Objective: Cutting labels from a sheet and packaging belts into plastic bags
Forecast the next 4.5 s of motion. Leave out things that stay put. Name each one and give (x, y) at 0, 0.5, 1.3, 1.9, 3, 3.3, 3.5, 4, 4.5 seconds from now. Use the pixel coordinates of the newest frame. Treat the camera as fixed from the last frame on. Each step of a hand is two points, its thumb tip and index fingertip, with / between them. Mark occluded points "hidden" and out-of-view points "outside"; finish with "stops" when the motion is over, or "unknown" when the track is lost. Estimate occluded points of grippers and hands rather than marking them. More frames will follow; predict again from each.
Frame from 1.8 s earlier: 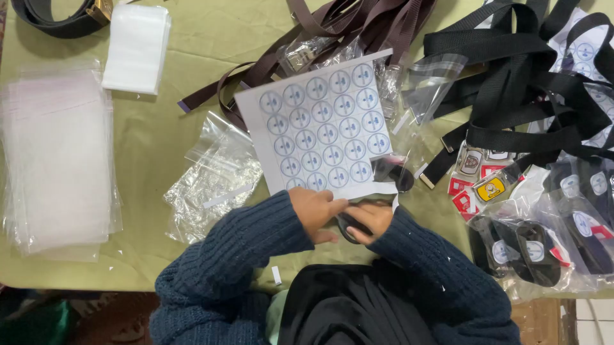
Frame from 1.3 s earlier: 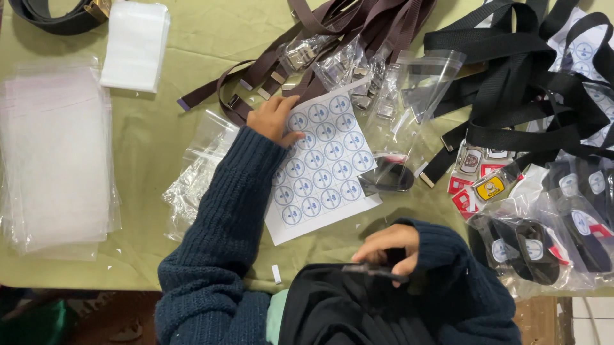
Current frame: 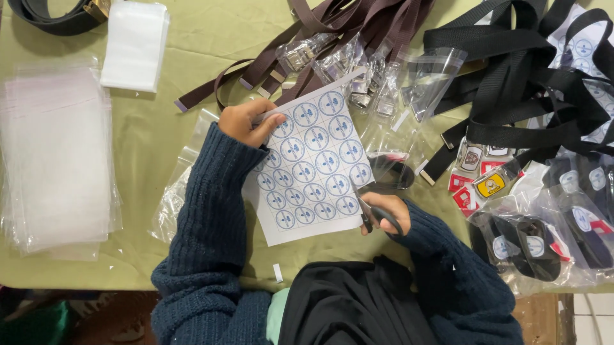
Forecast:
black-handled scissors: (367, 207) (375, 200) (371, 195) stops
right hand: (385, 229)/(353, 211) (382, 221)/(360, 204) (380, 210)/(360, 196) (378, 207)/(361, 190) (373, 206)/(359, 188) (372, 205)/(359, 187) (371, 204)/(358, 188) (374, 207)/(360, 191) (373, 206)/(354, 190)

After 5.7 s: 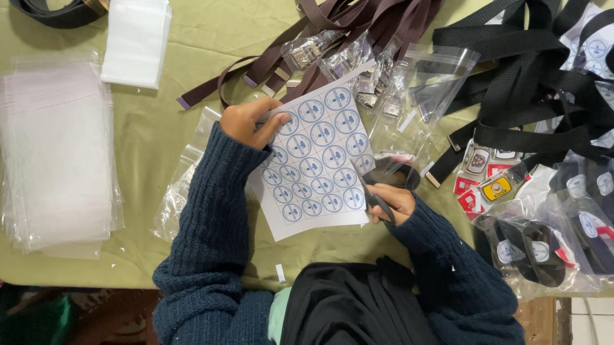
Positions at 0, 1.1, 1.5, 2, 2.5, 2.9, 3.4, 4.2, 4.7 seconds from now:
sheet of round blue labels: (315, 157) (359, 123) (339, 141) (356, 169) (348, 210) (364, 183) (362, 193) (359, 197) (358, 197)
black-handled scissors: (369, 195) (448, 183) (439, 182) (391, 207) (407, 222) (434, 223) (376, 213) (378, 207) (377, 207)
left hand: (287, 114)/(284, 111) (321, 167)/(334, 150) (304, 117)/(312, 129) (315, 190)/(329, 177) (321, 185)/(344, 170) (316, 169)/(322, 160) (339, 160)/(338, 162) (344, 170)/(345, 166) (347, 174)/(348, 173)
right hand: (375, 207)/(360, 187) (410, 198)/(463, 157) (400, 186)/(458, 160) (368, 234)/(381, 191) (392, 234)/(402, 189) (402, 220)/(443, 197) (363, 222)/(367, 194) (374, 219)/(365, 200) (374, 218)/(366, 200)

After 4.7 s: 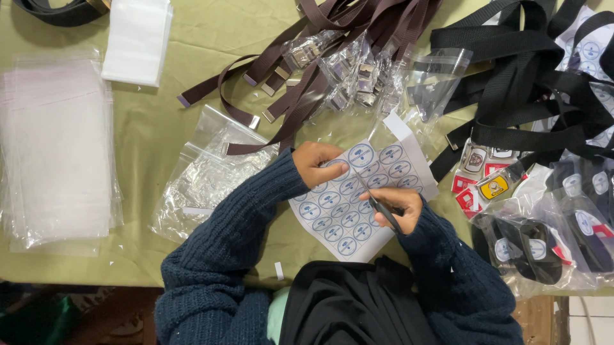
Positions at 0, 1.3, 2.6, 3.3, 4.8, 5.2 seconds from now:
black-handled scissors: (376, 203) (375, 201) (373, 201) (372, 201) (384, 194) (382, 190)
left hand: (347, 170)/(347, 169) (344, 160)/(343, 168) (348, 171)/(345, 179) (353, 176)/(339, 187) (359, 172)/(366, 169) (357, 171)/(364, 170)
right hand: (373, 213)/(365, 197) (373, 214)/(366, 195) (371, 216)/(362, 200) (367, 215)/(360, 198) (395, 217)/(364, 180) (386, 210)/(366, 184)

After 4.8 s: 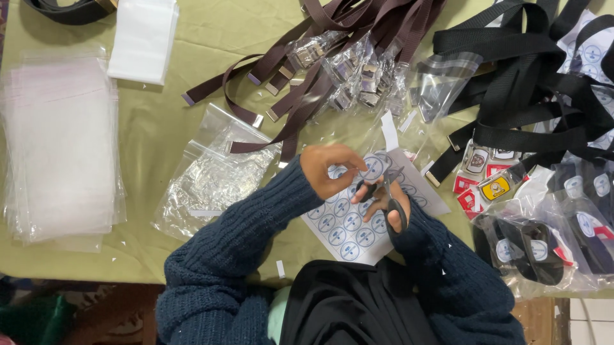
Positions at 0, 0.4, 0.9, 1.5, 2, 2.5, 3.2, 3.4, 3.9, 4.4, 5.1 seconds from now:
cut-out round label: (371, 169) (370, 169) (370, 167) (369, 166) (369, 167) (365, 165) (359, 161) (358, 160) (359, 157) (360, 158) (360, 179)
left hand: (361, 171)/(368, 168) (359, 170)/(365, 169) (357, 169)/(364, 165) (356, 169)/(364, 164) (359, 173)/(363, 169) (353, 168)/(358, 165) (346, 160)/(352, 161) (342, 156)/(350, 159) (344, 152)/(351, 157) (354, 163)/(348, 160) (358, 172)/(363, 165)
right hand: (396, 217)/(366, 180) (387, 210)/(367, 184) (382, 209)/(365, 186) (381, 208)/(366, 186) (381, 203)/(368, 185) (377, 202)/(365, 184) (373, 202)/(364, 187) (372, 202)/(364, 187) (373, 202)/(364, 188) (373, 203)/(364, 189) (379, 218)/(361, 194)

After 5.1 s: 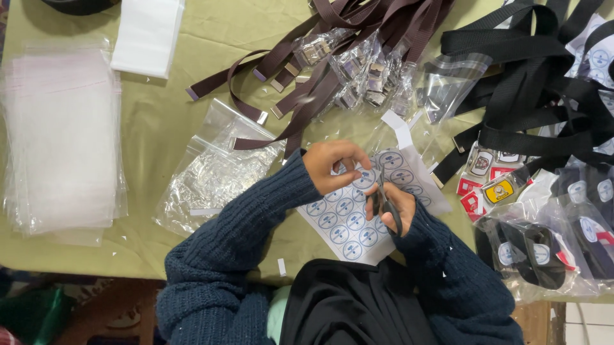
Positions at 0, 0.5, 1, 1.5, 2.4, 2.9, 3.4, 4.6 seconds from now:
cut-out round label: (365, 178) (364, 174) (367, 179) (362, 176) (353, 168) (352, 166) (352, 162) (361, 177)
left hand: (363, 171)/(368, 165) (363, 167)/(372, 158) (364, 179)/(369, 166) (360, 174)/(364, 163) (350, 162)/(354, 149) (349, 158)/(354, 148) (348, 157)/(358, 146) (363, 175)/(367, 160)
right hand: (383, 218)/(364, 194) (382, 217)/(366, 194) (382, 215)/(365, 200) (377, 211)/(364, 193) (372, 213)/(362, 195) (369, 209)/(360, 194) (367, 207)/(358, 192) (377, 214)/(359, 193)

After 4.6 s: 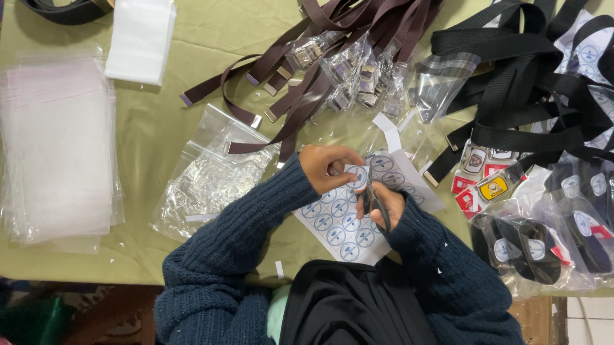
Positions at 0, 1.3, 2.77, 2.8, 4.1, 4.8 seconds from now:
cut-out round label: (356, 177) (350, 173) (347, 161) (347, 161) (355, 177) (350, 174)
left hand: (358, 176)/(362, 161) (346, 168)/(350, 155) (344, 160)/(345, 142) (344, 160)/(346, 142) (355, 171)/(360, 162) (350, 169)/(353, 159)

